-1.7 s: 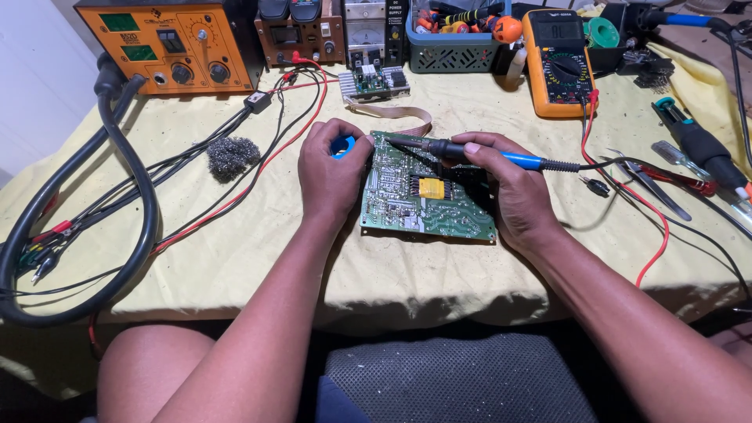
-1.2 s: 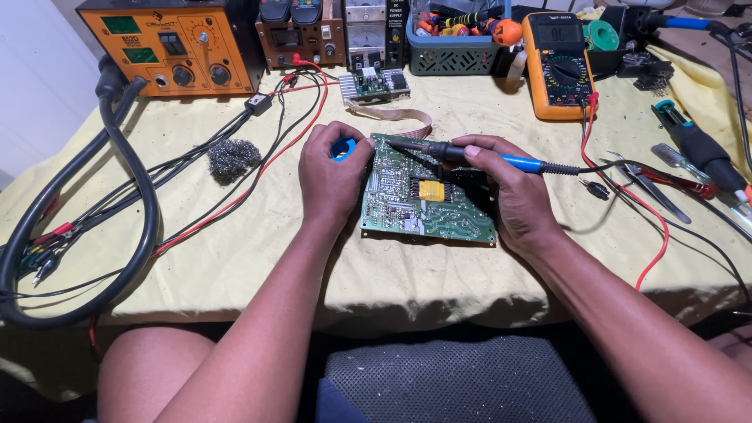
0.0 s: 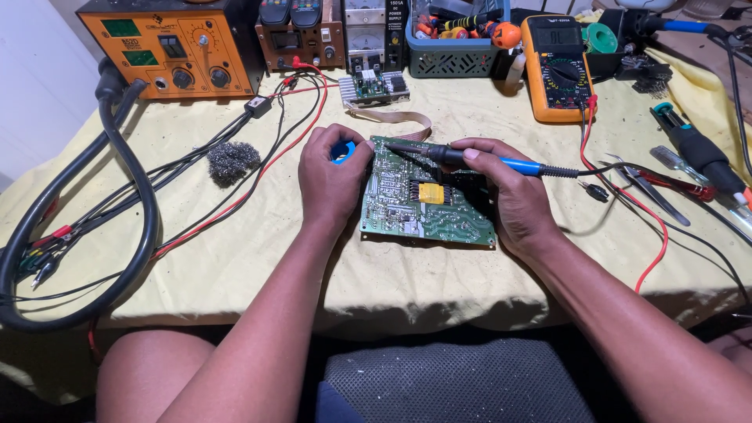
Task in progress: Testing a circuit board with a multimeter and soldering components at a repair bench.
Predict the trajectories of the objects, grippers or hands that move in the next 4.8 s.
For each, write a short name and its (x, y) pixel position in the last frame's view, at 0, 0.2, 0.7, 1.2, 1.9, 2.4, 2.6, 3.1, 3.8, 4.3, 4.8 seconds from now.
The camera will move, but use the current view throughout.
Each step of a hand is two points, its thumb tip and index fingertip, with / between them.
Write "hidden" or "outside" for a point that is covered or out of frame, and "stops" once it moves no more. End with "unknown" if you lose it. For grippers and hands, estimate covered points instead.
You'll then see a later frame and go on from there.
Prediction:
blue and black soldering iron: (478, 160) (478, 160) (480, 160) (479, 159) (479, 160) (494, 156) (505, 166) (504, 180) (495, 177) (489, 178) (486, 179)
small blue solder wire spool: (342, 152) (342, 151) (348, 153) (349, 153) (345, 153) (339, 151) (341, 162) (338, 176) (348, 173) stops
left hand: (370, 146)/(363, 148) (371, 146)/(363, 149) (375, 148)/(367, 149) (374, 150)/(367, 152) (374, 147)/(366, 149) (367, 144)/(361, 147) (370, 154)/(363, 157) (367, 170)/(361, 169) (376, 166)/(370, 167) stops
right hand: (466, 153)/(454, 141) (466, 152)/(454, 140) (469, 152)/(457, 141) (468, 155)/(456, 141) (466, 150)/(455, 139) (481, 144)/(469, 130) (486, 155)/(476, 142) (486, 169)/(482, 159) (470, 172)/(468, 158) stops

